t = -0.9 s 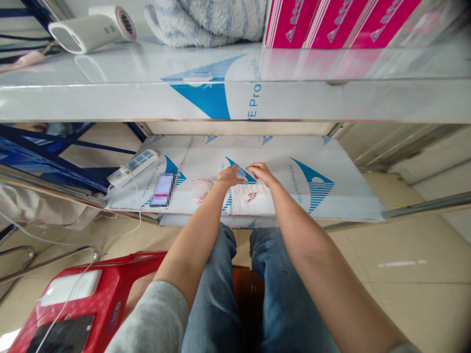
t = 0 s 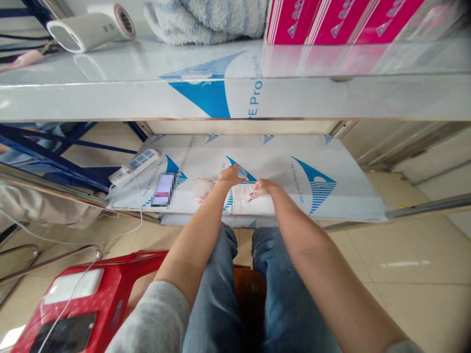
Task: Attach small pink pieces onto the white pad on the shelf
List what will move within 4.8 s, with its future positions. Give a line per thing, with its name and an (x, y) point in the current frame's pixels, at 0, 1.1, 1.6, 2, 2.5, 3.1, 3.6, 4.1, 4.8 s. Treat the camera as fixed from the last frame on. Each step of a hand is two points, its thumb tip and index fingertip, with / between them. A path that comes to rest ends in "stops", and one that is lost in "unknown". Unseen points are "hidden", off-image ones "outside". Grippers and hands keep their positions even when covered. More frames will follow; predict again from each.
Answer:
left hand: (246, 180)/(239, 171) (246, 181)/(239, 171) (250, 180)/(243, 169) (253, 179)/(245, 169) (252, 172)/(243, 169) (245, 167)/(242, 167) (248, 163)/(245, 168) (242, 154)/(242, 160) (248, 157)/(246, 161)
right hand: (255, 199)/(254, 192) (254, 185)/(254, 183) (245, 167)/(247, 165) (247, 170)/(246, 169) (253, 167)/(252, 171) (252, 167)/(251, 167) (254, 161)/(252, 163) (253, 158)/(253, 162) (249, 159)/(252, 164)

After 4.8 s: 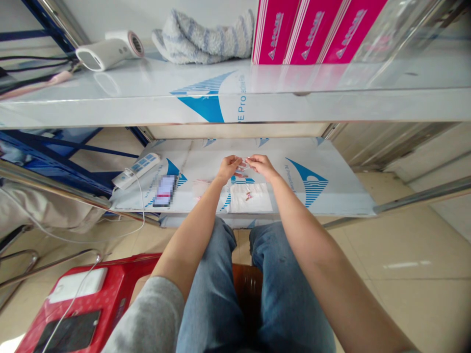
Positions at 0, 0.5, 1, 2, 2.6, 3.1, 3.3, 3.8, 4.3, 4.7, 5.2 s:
small clear plastic bag: (242, 169) (244, 169) (245, 171) (245, 171) (247, 170) (242, 177) (239, 175) (238, 175) (242, 177) (243, 178) hidden
left hand: (244, 158)/(242, 162) (247, 159)/(244, 161) (246, 161)/(243, 162) (242, 163)/(244, 163) (242, 164)/(245, 162) (229, 163)/(224, 154) (208, 170)/(209, 164) (209, 179)/(210, 175) (219, 187)/(221, 178) (208, 179)/(210, 175) (219, 190)/(220, 186)
right hand: (244, 159)/(247, 164) (245, 157)/(247, 163) (243, 159)/(247, 163) (246, 161)/(247, 166) (247, 166)/(248, 169) (246, 179)/(248, 180) (244, 178)/(242, 179) (242, 180)/(242, 179) (245, 179)/(245, 174) (250, 179)/(250, 174) (256, 179)/(255, 175)

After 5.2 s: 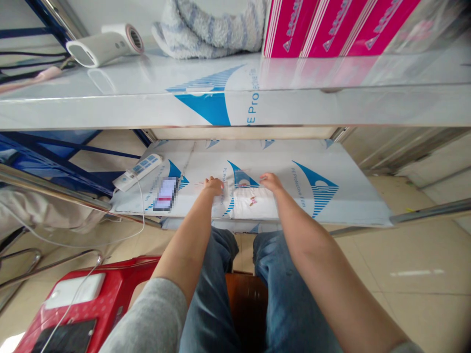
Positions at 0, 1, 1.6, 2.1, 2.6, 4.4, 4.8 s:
small clear plastic bag: (223, 190) (241, 185) (242, 190) (245, 177) stops
left hand: (222, 194)/(223, 190) (243, 175)/(247, 171) (244, 176)/(249, 170) (249, 177)/(246, 162) (251, 177)/(242, 163) (244, 188)/(241, 177) (248, 187)/(246, 176)
right hand: (261, 182)/(259, 179) (251, 179)/(248, 179) (249, 177)/(247, 177) (250, 173)/(249, 175) (248, 172)/(249, 175) (252, 194)/(253, 193) unknown

